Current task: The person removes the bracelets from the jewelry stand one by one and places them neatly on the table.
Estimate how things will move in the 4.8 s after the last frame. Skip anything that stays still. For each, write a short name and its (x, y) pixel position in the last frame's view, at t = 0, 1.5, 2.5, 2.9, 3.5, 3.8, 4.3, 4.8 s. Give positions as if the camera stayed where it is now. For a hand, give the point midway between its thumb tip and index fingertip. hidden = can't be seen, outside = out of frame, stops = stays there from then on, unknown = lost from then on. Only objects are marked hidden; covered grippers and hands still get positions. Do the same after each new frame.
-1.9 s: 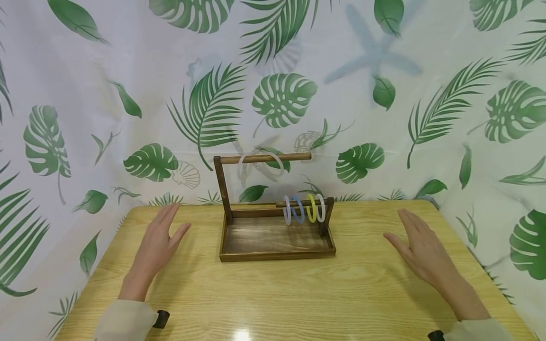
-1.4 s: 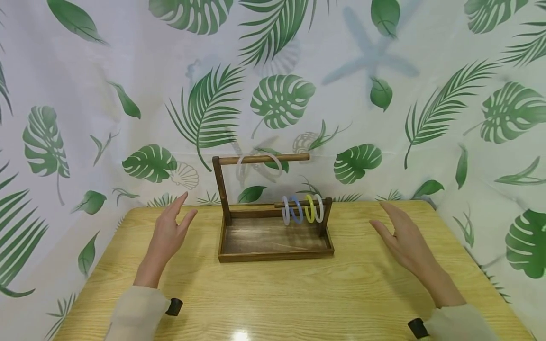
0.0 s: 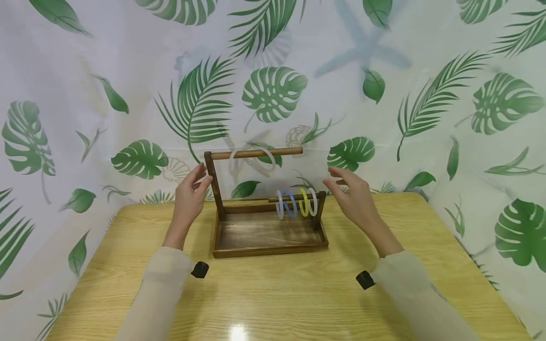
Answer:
right hand: (330, 175) (296, 166) (282, 164) (280, 162) (277, 165) (276, 166) (280, 166) (283, 165)

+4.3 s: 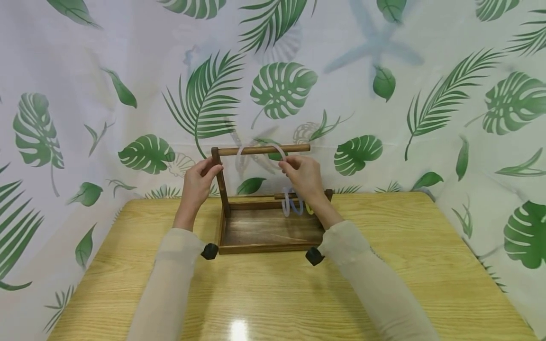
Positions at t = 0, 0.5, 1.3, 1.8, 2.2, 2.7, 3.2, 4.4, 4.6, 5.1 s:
pale pink translucent bangle: (272, 154) (274, 155) (278, 156) (281, 157) (285, 157) (288, 157) (290, 157) (298, 156) stops
right hand: (287, 164) (290, 163) (292, 163) (295, 162) (297, 163) (300, 163) (302, 162) (312, 161) stops

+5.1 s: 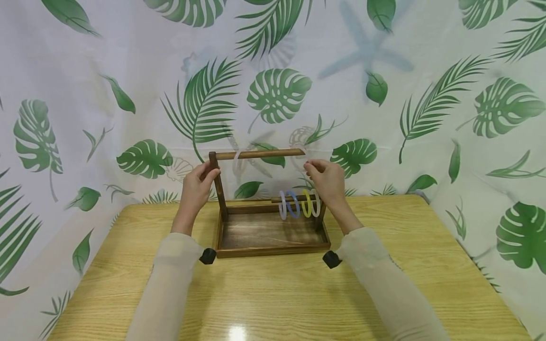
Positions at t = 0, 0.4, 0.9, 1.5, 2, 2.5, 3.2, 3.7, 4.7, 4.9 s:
pale pink translucent bangle: (298, 159) (300, 159) (306, 160) (314, 162) (324, 161) (340, 164) (348, 174) (346, 190) (340, 213) (338, 218)
right hand: (311, 164) (314, 163) (318, 162) (325, 163) (336, 164) (350, 168) (360, 177) (358, 191) (352, 213) (351, 216)

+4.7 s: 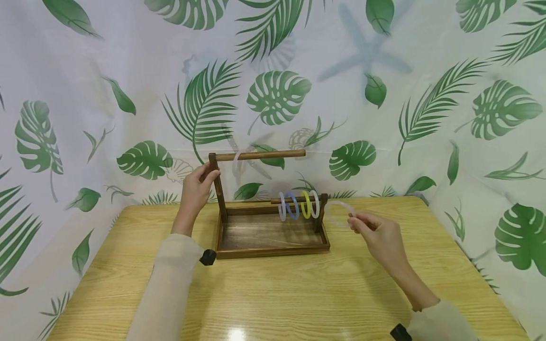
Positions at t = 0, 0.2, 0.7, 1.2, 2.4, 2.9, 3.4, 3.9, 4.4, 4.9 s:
pale pink translucent bangle: (340, 214) (337, 219) (329, 232) (323, 244) (314, 269) (313, 275) (315, 279) (315, 283) stops
right hand: (352, 214) (350, 218) (342, 230) (337, 240) (328, 260) (327, 267) (327, 271) stops

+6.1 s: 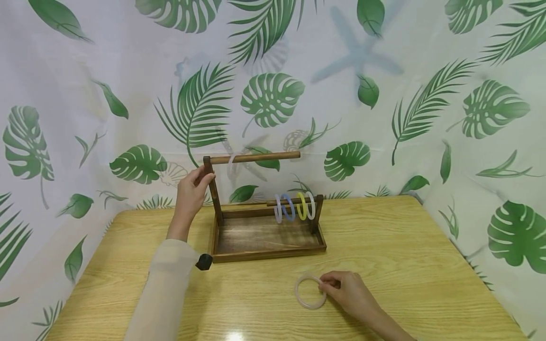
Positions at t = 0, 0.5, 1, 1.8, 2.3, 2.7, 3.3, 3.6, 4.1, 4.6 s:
right hand: (323, 275) (324, 277) (324, 275) (325, 256) (323, 246) (320, 234) (312, 214) (307, 206) (299, 198) (293, 189)

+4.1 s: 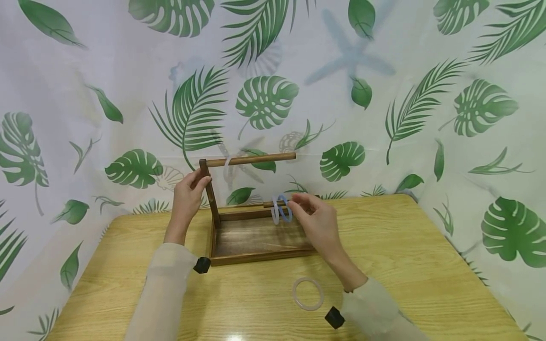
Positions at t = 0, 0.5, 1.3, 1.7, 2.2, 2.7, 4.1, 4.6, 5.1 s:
right hand: (295, 198) (289, 190) (278, 181) (270, 177) (263, 175) (255, 173) (237, 175) stops

